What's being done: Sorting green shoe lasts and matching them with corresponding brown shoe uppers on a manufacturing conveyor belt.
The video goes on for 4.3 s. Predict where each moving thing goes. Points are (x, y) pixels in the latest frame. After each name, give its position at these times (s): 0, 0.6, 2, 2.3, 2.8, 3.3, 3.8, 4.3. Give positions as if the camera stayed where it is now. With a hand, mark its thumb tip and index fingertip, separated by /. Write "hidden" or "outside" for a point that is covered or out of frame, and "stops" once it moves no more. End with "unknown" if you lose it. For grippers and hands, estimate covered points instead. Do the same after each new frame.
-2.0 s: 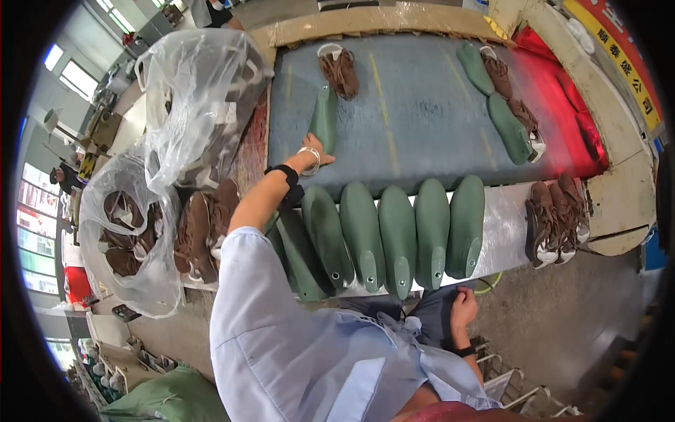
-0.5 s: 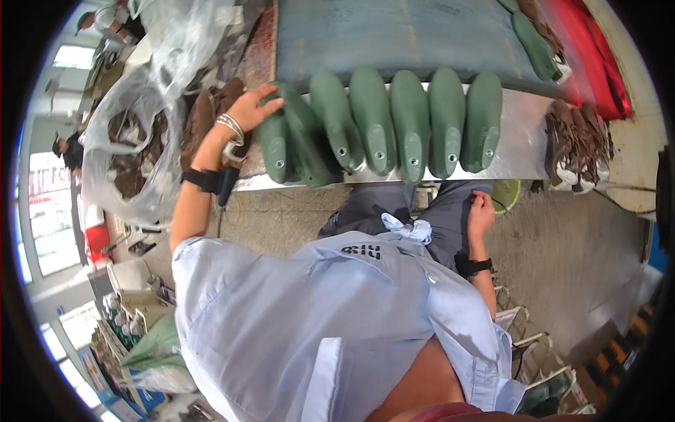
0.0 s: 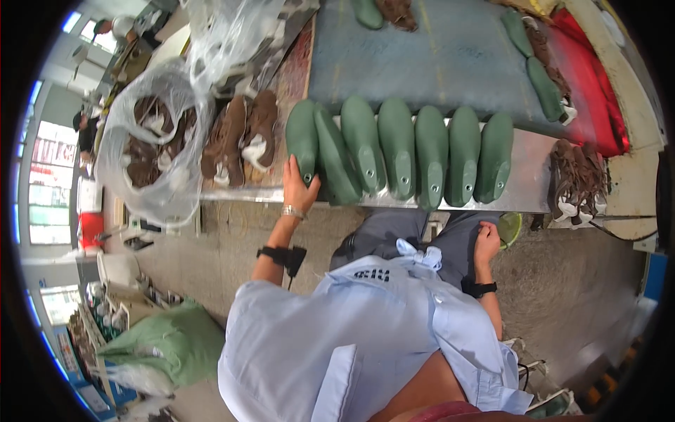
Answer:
green shoe last: (302, 139) (317, 82) (423, 71) stops
brown shoe upper: (260, 130) (260, 130) (267, 114) (306, 48) (351, 54) (373, 54) (396, 61) (396, 61)
left hand: (318, 177)/(291, 155) (300, 92)/(299, 81) (273, 109)/(268, 101) (317, 63)/(316, 58) (372, 78)/(374, 75) (389, 83)/(395, 74) (337, 142)/(328, 114) (344, 165)/(322, 142)

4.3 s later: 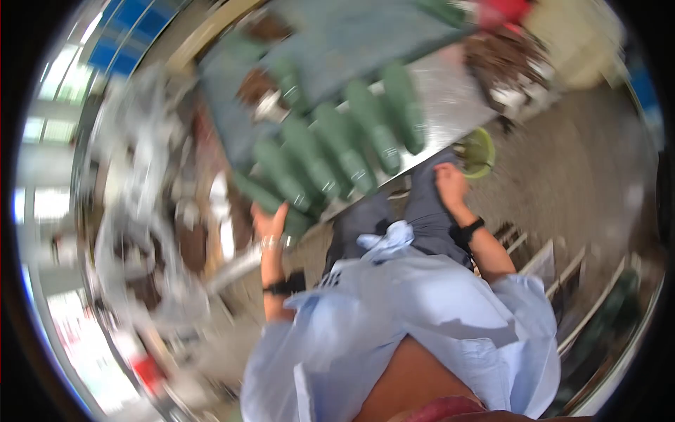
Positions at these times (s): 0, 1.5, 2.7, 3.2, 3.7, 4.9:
green shoe last: (270, 203) (247, 193) stops
left hand: (284, 206)/(258, 199) (278, 208)/(285, 182) (281, 209)/(286, 182) (278, 210)/(284, 185) (273, 208)/(281, 185) (270, 208)/(277, 185)

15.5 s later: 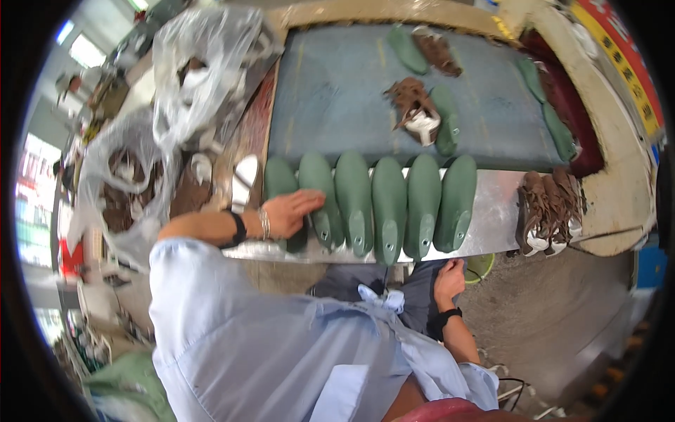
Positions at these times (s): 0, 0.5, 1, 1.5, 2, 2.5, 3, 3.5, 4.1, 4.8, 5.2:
left hand: (298, 219)/(322, 201) (295, 216)/(324, 199) (292, 200)/(295, 180) (301, 212)/(272, 202) (297, 211)/(269, 202) (295, 210)/(269, 202) unknown
right hand: (452, 260)/(455, 263) (455, 261)/(457, 263) (454, 260)/(455, 261) (453, 261)/(454, 262) (453, 260)/(453, 260) (453, 260)/(452, 259) (452, 260)/(452, 260) (453, 261)/(453, 261) (460, 256)/(458, 251) (445, 221)/(473, 206) (442, 217)/(470, 203)

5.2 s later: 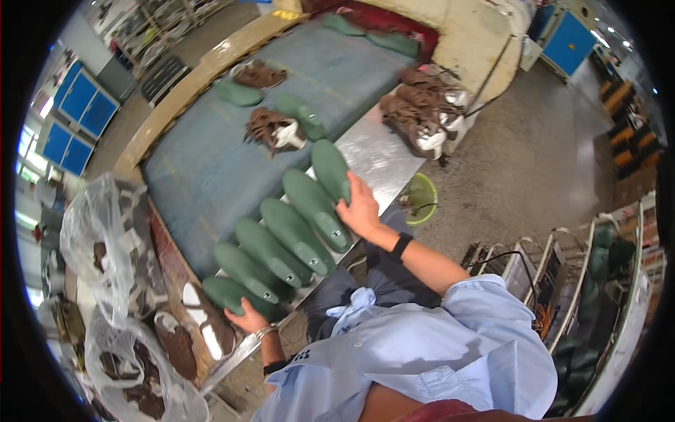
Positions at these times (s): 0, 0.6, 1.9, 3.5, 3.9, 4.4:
green shoe last: (234, 296) (236, 299) (244, 296) (243, 269) (236, 274) (226, 295)
green shoe last: (251, 273) (251, 273) (251, 273) (266, 251) (261, 257) (251, 277)
green shoe last: (272, 252) (272, 252) (272, 252) (295, 234) stops
green shoe last: (296, 235) (296, 235) (296, 235) (317, 209) (317, 208) (315, 203)
green shoe last: (315, 209) (315, 209) (315, 209) (343, 184) stops
green shoe last: (332, 174) (335, 179) (343, 178) (375, 157) (373, 157) (368, 166)
left hand: (240, 298)/(225, 304) (243, 299)/(226, 308) (230, 297)/(232, 292) (303, 244)/(282, 235) (290, 254)/(276, 248) (268, 277)/(262, 271)
right hand: (343, 201)/(352, 171) (344, 207)/(358, 175) (349, 199)/(360, 168) (373, 156)/(383, 142) (371, 156)/(382, 141) (332, 234)/(338, 203)

